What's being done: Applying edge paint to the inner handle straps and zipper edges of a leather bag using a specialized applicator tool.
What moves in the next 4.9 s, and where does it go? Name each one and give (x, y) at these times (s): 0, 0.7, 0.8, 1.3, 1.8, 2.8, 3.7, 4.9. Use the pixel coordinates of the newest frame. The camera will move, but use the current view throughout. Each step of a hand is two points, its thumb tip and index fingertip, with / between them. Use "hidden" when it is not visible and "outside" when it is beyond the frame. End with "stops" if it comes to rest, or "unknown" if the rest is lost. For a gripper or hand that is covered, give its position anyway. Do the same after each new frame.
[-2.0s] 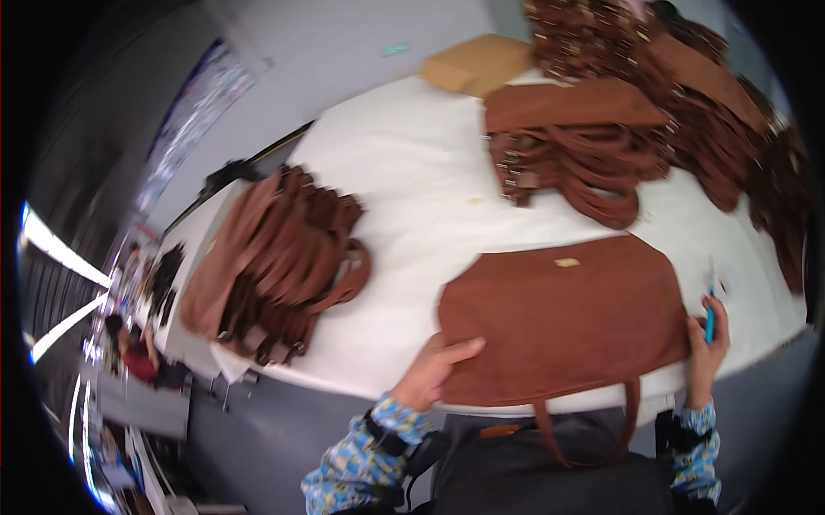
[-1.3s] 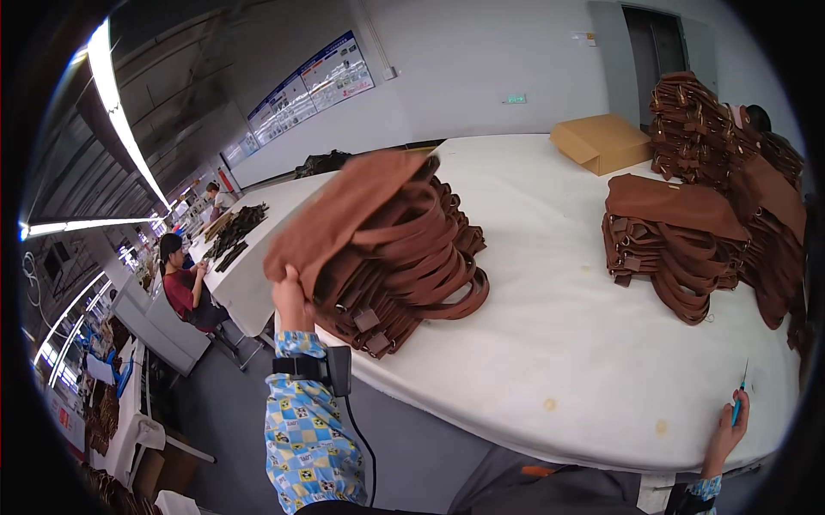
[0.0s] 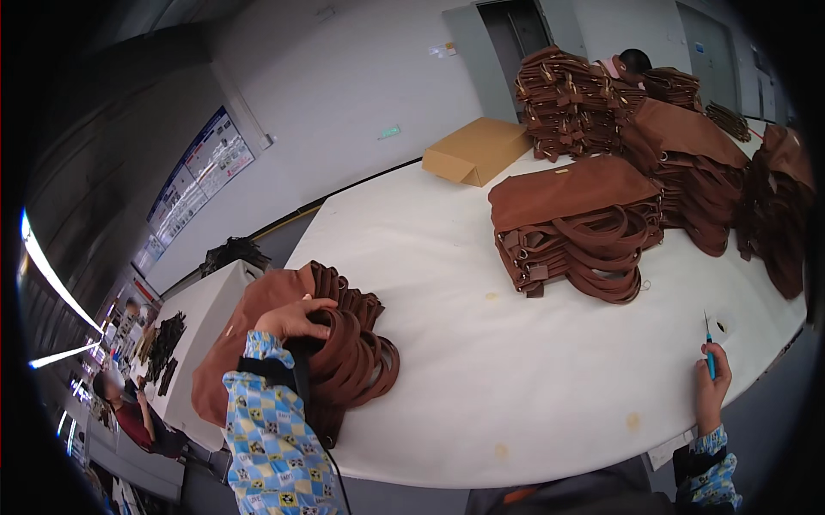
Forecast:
brown leather tote bag: (570, 191) (570, 191) (570, 191) (594, 247) (611, 405) (562, 395) (562, 390) (590, 377)
blue-handled applicator awl: (710, 354) (703, 350) (701, 349) (711, 355) (725, 354) (681, 363) (681, 363) (741, 321)
left hand: (329, 340)/(336, 305) (489, 260)/(496, 225) (552, 262)/(561, 220) (581, 366)/(586, 346) outside/(574, 512) (575, 423)/(587, 404) (598, 428)/(590, 405) (589, 434)/(581, 410)
right hand: (704, 363)/(706, 349) (694, 364)/(700, 348) (693, 363)/(699, 348) (701, 367)/(708, 352) (722, 366)/(720, 356) (656, 385)/(676, 363) (660, 382)/(677, 361) (745, 315)/(741, 318)

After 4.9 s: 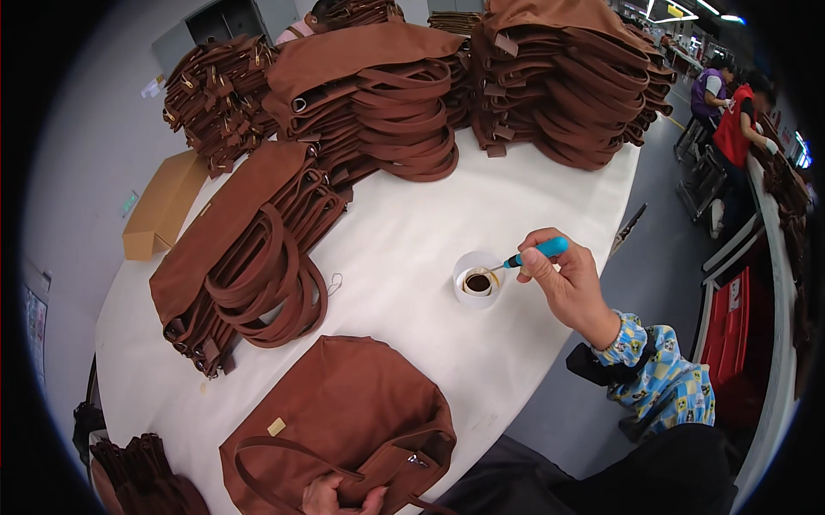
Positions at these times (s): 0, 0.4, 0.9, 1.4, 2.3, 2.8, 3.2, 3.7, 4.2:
brown leather tote bag: (342, 425) (342, 425) (342, 423) (344, 426) (315, 461) (316, 463) (316, 461) (313, 463) (320, 463)
blue-handled applicator awl: (522, 259) (515, 262) (510, 263) (516, 266) (407, 472) (407, 468) (407, 466) (432, 466) (462, 475)
left hand: (382, 487)/(344, 477) (383, 488)/(345, 479) (382, 488)/(345, 478) (383, 491)/(345, 479) (397, 482)/(362, 478) (397, 483)/(363, 477) (398, 482)/(364, 476) (383, 476)/(358, 469) (385, 476)/(353, 462)
right hand: (524, 251)/(521, 252) (511, 260)/(513, 258) (501, 261)/(508, 260) (508, 264)/(515, 262) (409, 482)/(405, 465) (406, 475)/(408, 457) (407, 475)/(410, 457) (433, 474)/(442, 444) (459, 481)/(464, 461)

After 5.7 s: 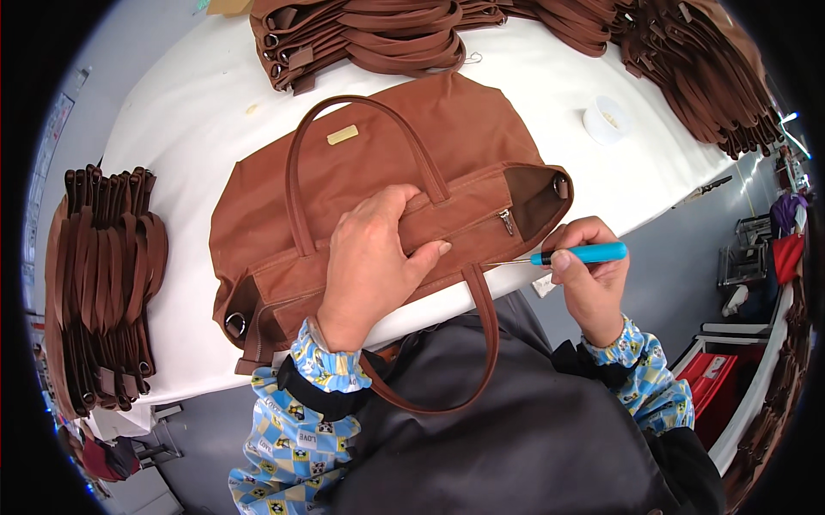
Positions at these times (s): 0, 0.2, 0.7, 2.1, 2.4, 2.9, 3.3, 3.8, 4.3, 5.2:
brown leather tote bag: (380, 206) (381, 204) hidden (384, 204) (384, 203) (391, 198) (396, 194) (407, 179) stops
blue-handled applicator awl: (557, 257) (555, 256) (554, 254) (551, 261) (547, 257) (538, 262) (559, 278) (650, 128) (639, 129) (634, 132)
right hand: (555, 251)/(562, 244) (549, 253)/(558, 246) (550, 251)/(558, 244) (545, 258)/(557, 248) (541, 253)/(550, 245) (529, 261)/(538, 250) (543, 286)/(559, 270) (649, 123)/(648, 126) (628, 122)/(631, 129) (626, 127)/(629, 132)

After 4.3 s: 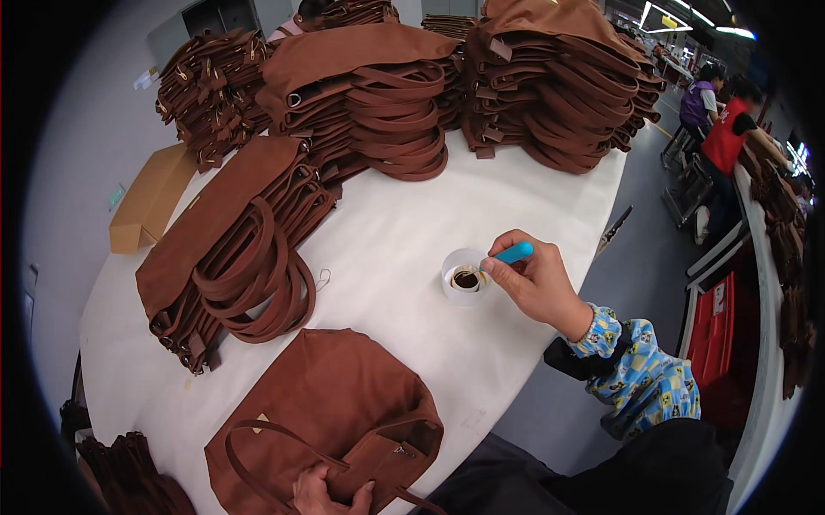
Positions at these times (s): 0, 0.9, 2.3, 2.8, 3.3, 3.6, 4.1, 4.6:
brown leather tote bag: (329, 418) (326, 419) (312, 459) (310, 459) (302, 472) (316, 453) (324, 448) (322, 446)
blue-handled applicator awl: (500, 259) (499, 261) (453, 466) (452, 461) (456, 453) (482, 428) (473, 381) (442, 466)
left hand: (367, 484)/(331, 467) (368, 481)/(328, 464) (374, 472)/(338, 454) (375, 471)/(337, 451) (362, 494)/(311, 465) outside outside/(294, 511) outside
right hand: (484, 262)/(493, 261) (487, 264)/(494, 262) (456, 476)/(455, 459) (454, 471)/(453, 455) (461, 453)/(460, 441) (490, 424)/(483, 411) (497, 373)/(482, 363) (456, 465)/(449, 445)

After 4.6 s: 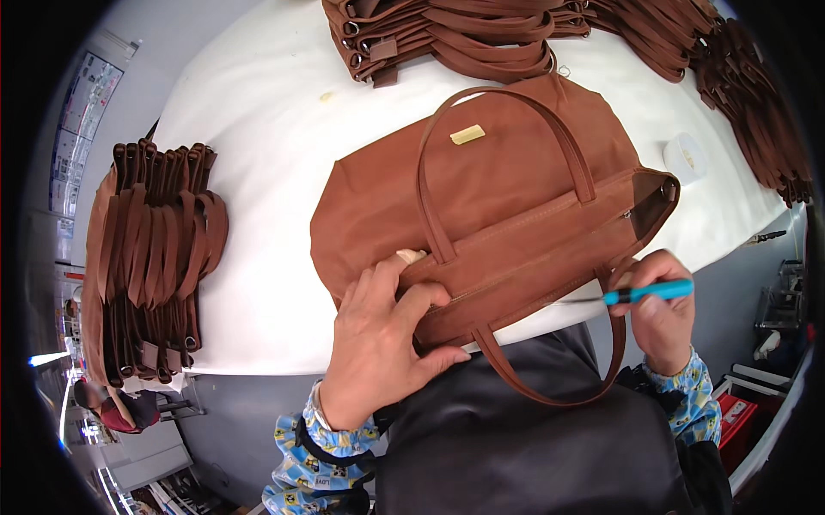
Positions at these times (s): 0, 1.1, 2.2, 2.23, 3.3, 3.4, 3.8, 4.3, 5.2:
brown leather tote bag: (487, 210) (479, 217) (497, 206) (498, 209) (497, 190) (497, 189) (499, 187) (492, 206) (469, 221)
blue-handled applicator awl: (628, 295) (563, 322) (567, 333) (578, 334) (708, 176) (707, 176) (705, 174) (727, 188) (553, 318)
left hand: (450, 335)/(436, 305) (453, 311)/(426, 294) (452, 310)/(423, 294) (450, 312)/(421, 297) (425, 308)/(404, 306) unknown
right hand: (654, 295)/(644, 276) (562, 344)/(564, 317) (559, 354)/(564, 330) (576, 351)/(582, 326) (701, 170)/(703, 173) (700, 169)/(702, 173) (697, 167)/(700, 171) (727, 188)/(729, 185) (551, 332)/(554, 309)

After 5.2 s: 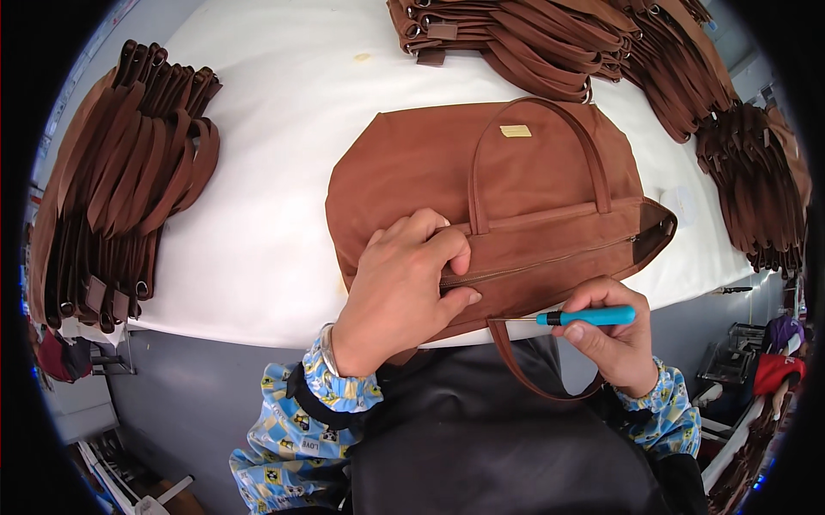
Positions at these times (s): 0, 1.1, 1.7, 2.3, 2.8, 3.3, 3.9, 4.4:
blue-handled applicator awl: (567, 317) (564, 316) (578, 312) (577, 309) (576, 311) (581, 291) (564, 288) (561, 286)
left hand: (465, 296)/(449, 272) (466, 294)/(448, 272) (466, 294)/(447, 269) (466, 295)/(447, 271) (464, 290)/(454, 255) (461, 277)/(461, 241) (459, 281)/(465, 247) (459, 280)/(464, 249)
right hand: (565, 329)/(567, 308) (559, 327)/(564, 305) (577, 321)/(581, 301) (577, 319)/(580, 299) (577, 319)/(580, 299) (595, 308)/(594, 283) (577, 309)/(576, 281) (571, 308)/(572, 280)

